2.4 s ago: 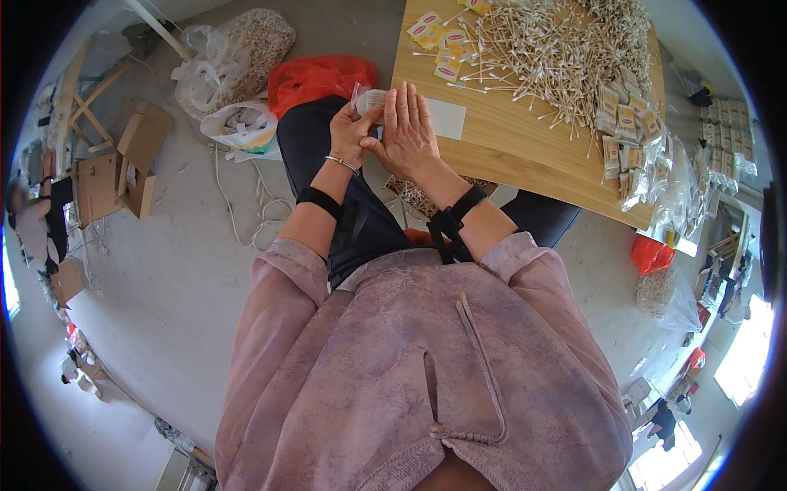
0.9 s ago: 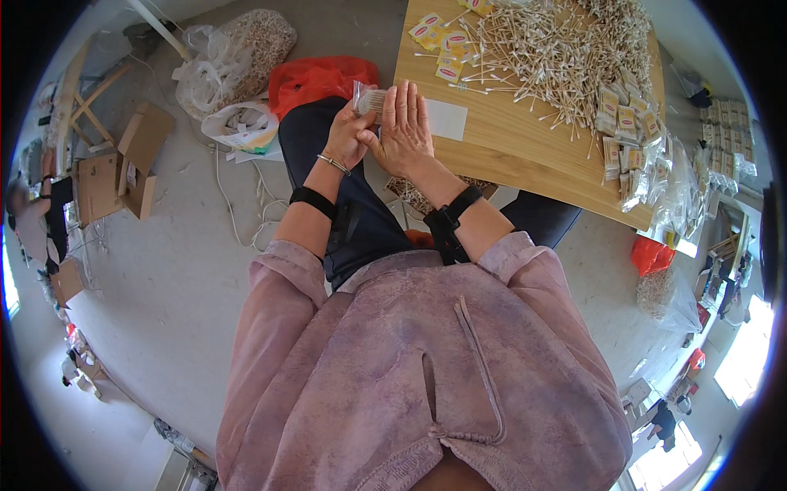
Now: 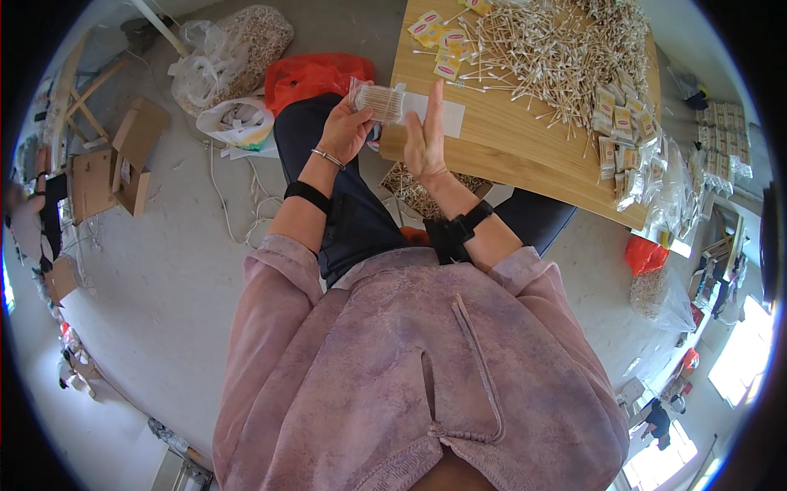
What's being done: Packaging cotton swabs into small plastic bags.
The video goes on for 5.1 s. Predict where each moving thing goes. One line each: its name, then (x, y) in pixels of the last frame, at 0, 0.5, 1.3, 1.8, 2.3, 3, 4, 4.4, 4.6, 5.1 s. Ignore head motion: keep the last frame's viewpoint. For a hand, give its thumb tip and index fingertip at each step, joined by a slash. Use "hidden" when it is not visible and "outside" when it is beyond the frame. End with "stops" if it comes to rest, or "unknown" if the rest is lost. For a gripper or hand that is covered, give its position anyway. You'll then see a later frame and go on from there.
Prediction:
clear plastic bag of cotton swabs: (378, 102) (372, 98) (375, 99) (373, 104) (378, 108) (378, 108) (383, 108) (381, 107) (380, 106) (357, 105)
yellow paper label: (446, 69) (446, 69) (446, 69) (437, 67) (405, 70) (396, 69) (398, 109) (384, 105) hidden hidden
left hand: (371, 107)/(372, 83) (373, 108)/(373, 85) (370, 109)/(372, 86) (365, 105)/(365, 88) (380, 75)/(367, 62) (383, 68)/(380, 67) (379, 84)/(375, 95) (380, 83)/(374, 97) (380, 81)/(374, 94) (416, 98)/(417, 76)
right hand: (408, 114)/(438, 83) (372, 112)/(406, 77) (382, 155)/(393, 114) (429, 91)/(437, 70) (415, 92)/(403, 73) (403, 70)/(403, 73) (404, 107)/(409, 112) (394, 105)/(397, 109) (390, 101)/(395, 105) (466, 92)/(471, 78)

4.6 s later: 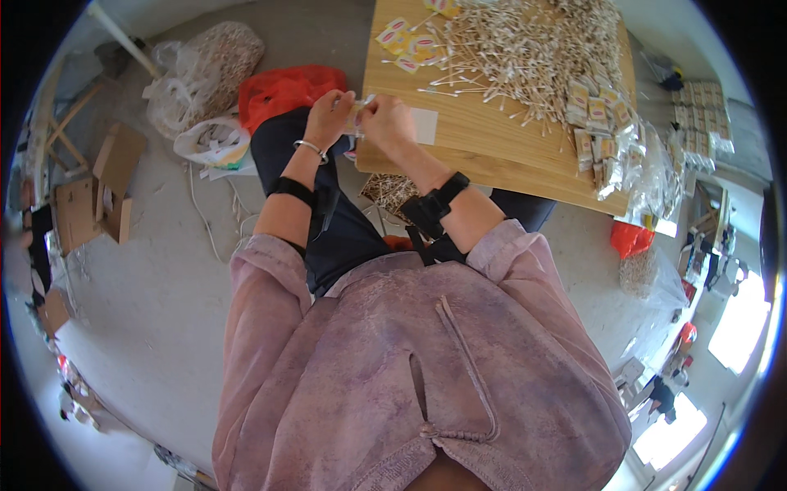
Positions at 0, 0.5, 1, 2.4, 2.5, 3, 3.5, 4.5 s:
clear plastic bag of cotton swabs: (354, 118) (334, 119) stops
left hand: (352, 93)/(347, 106) (389, 107)/(389, 86) (384, 74)/(383, 63) (425, 133)/(427, 118) (425, 133)/(424, 119) (423, 131)/(422, 113) (407, 116)/(419, 98) (424, 123)/(427, 111)
right hand: (364, 112)/(369, 115) (439, 97)/(443, 82) (446, 127)/(444, 117) (447, 132)/(450, 126) (450, 122)/(453, 116) (456, 112)/(458, 106) (442, 104)/(445, 99) (466, 134)/(469, 134)

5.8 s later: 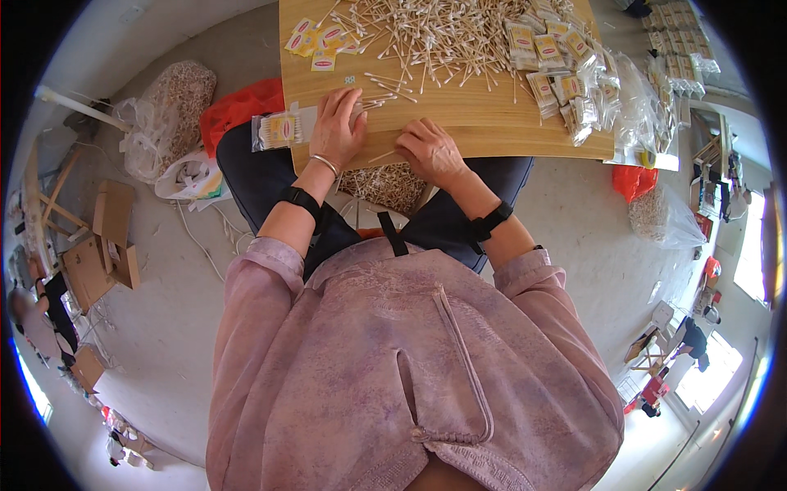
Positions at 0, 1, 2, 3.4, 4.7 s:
left hand: (361, 114)/(360, 94) (363, 116)/(367, 100) (366, 119)/(367, 99) (368, 117)/(361, 89) (365, 114)/(339, 78)
right hand: (402, 151)/(402, 145) (400, 86)/(414, 78) (397, 83)/(410, 79) (406, 86)/(402, 75) (382, 87)/(384, 82)

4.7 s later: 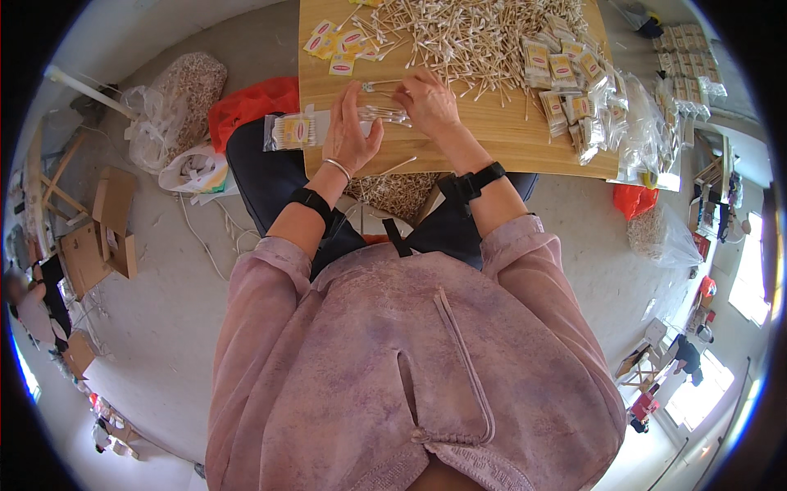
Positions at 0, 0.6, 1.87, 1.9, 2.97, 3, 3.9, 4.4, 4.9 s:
left hand: (379, 121)/(356, 82) (352, 113)/(350, 82) (349, 109)/(353, 89) (348, 109)/(353, 88) (348, 117)/(353, 88) (348, 116)/(353, 87) (337, 104)/(346, 87) stops
right hand: (397, 95)/(400, 90) (406, 173)/(408, 165) (374, 162)/(386, 114) (375, 159)/(386, 111) (399, 118)/(399, 112) (400, 117)/(399, 112) (399, 182)/(401, 175) (390, 134)/(399, 128) (362, 133)/(356, 130)

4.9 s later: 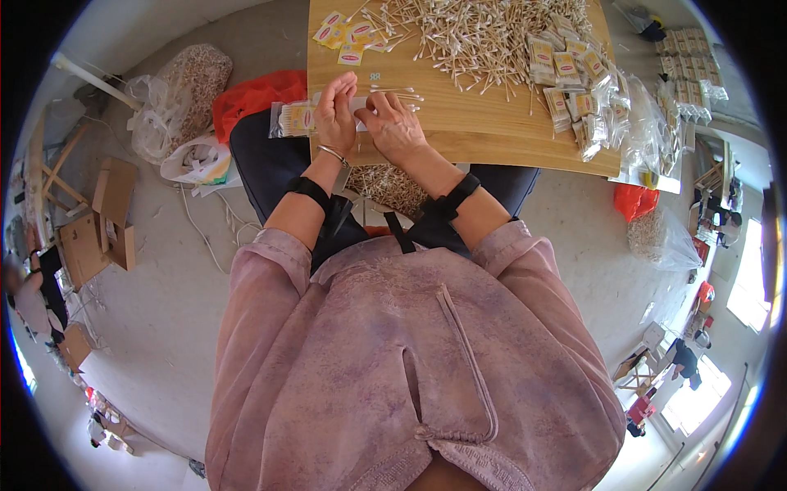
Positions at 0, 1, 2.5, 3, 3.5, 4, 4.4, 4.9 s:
small bunch of cotton swabs: (391, 99) (391, 104) (393, 108) (386, 108) (375, 103) (376, 108) (381, 114) (377, 115)
left hand: (343, 89)/(350, 75) (345, 88)/(353, 77) (357, 96)/(359, 74) (366, 101)/(368, 77) (355, 98)/(358, 78) (360, 95)/(363, 76) stops
right hand: (368, 124)/(363, 121) (400, 120)/(406, 105) (426, 118)/(447, 86) (388, 112)/(407, 75) (368, 133)/(388, 88) (370, 137)/(385, 93) (394, 112)/(412, 77) (378, 119)/(377, 92)

